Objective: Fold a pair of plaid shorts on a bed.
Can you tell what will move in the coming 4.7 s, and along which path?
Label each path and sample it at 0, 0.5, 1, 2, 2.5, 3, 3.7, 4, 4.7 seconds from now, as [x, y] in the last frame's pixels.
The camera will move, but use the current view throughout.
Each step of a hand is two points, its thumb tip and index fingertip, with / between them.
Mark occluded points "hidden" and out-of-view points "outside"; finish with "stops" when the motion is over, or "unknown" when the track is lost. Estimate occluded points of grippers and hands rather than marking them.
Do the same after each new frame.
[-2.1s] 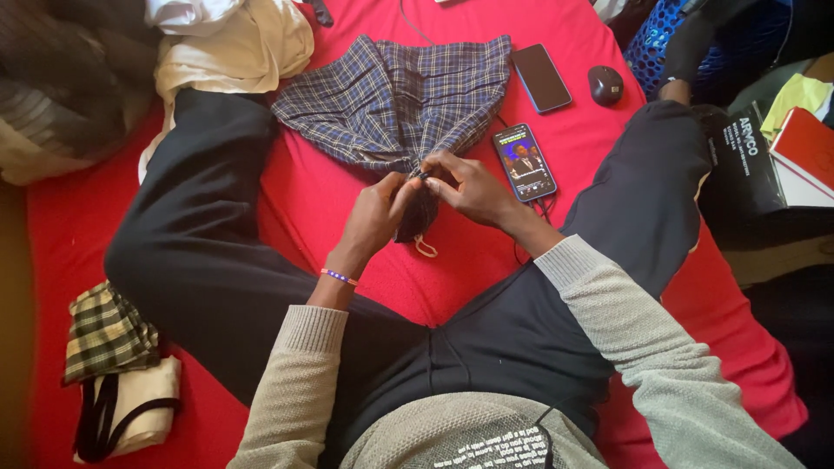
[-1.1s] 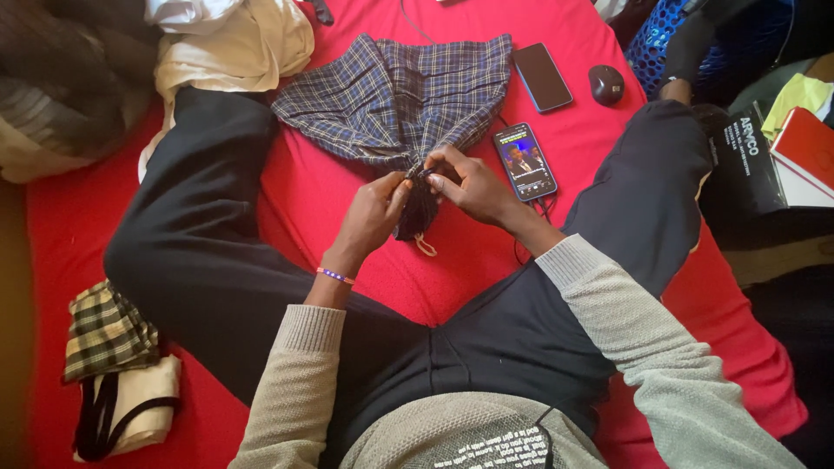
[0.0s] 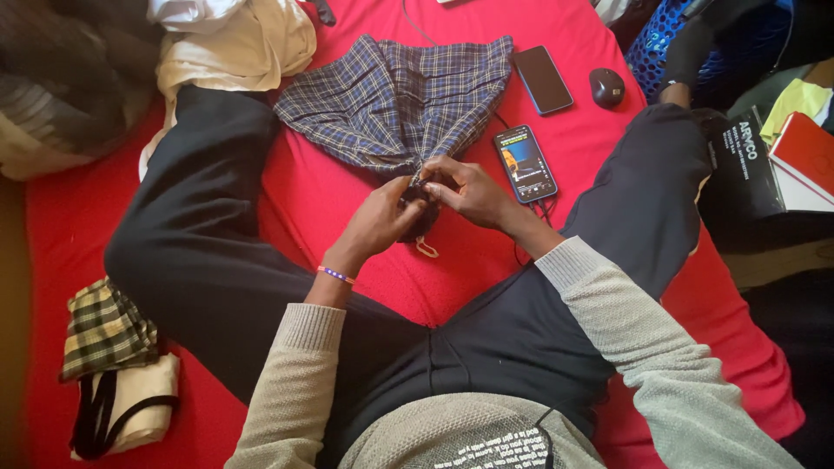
blue plaid shorts: [407, 116] [412, 115] [415, 121] [413, 86] [452, 92] [407, 105] [381, 112] stops
left hand: [421, 201]/[418, 183] [426, 200]/[427, 182] [433, 201]/[427, 184] [315, 36]/outside outside unknown
right hand: [428, 188]/[423, 177] [430, 197]/[412, 170] [429, 190]/[427, 173] [485, 34]/outside outside unknown

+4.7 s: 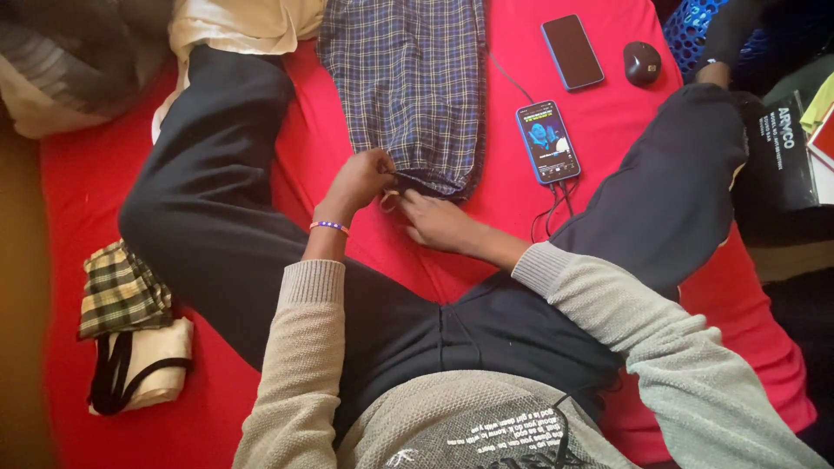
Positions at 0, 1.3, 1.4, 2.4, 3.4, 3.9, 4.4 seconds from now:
left hand: [392, 181]/[388, 171] [385, 178]/[381, 161] [385, 178]/[381, 162] [411, 196]/[389, 177] [438, 192]/[429, 184] [437, 194]/[431, 180] [436, 186]/[429, 180]
right hand: [406, 231]/[397, 201] [427, 204]/[428, 166] [435, 200]/[435, 173] [460, 160]/[484, 159] [452, 203]/[469, 201] [451, 203]/[469, 198] [452, 198]/[476, 200]

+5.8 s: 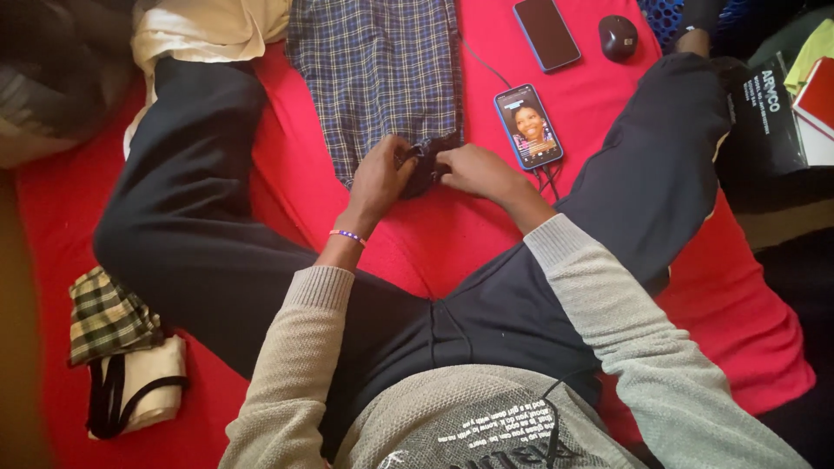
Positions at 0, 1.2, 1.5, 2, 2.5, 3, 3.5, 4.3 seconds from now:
right hand: [443, 178]/[442, 167] [420, 165]/[421, 155] [421, 162]/[422, 151] [420, 157]/[420, 146] [420, 161]/[420, 149] [420, 161]/[413, 141] [420, 161]/[415, 145] [424, 159]/[417, 147]

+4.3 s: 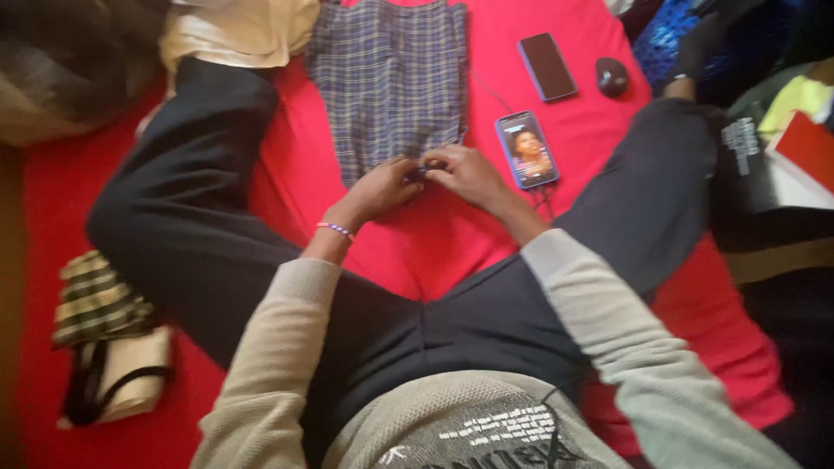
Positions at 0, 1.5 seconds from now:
blue plaid shorts: [391, 89] [260, 82]
left hand: [419, 187]/[414, 175] [125, 47]/[84, 8]
right hand: [429, 175]/[422, 163] [507, 67]/[498, 66]

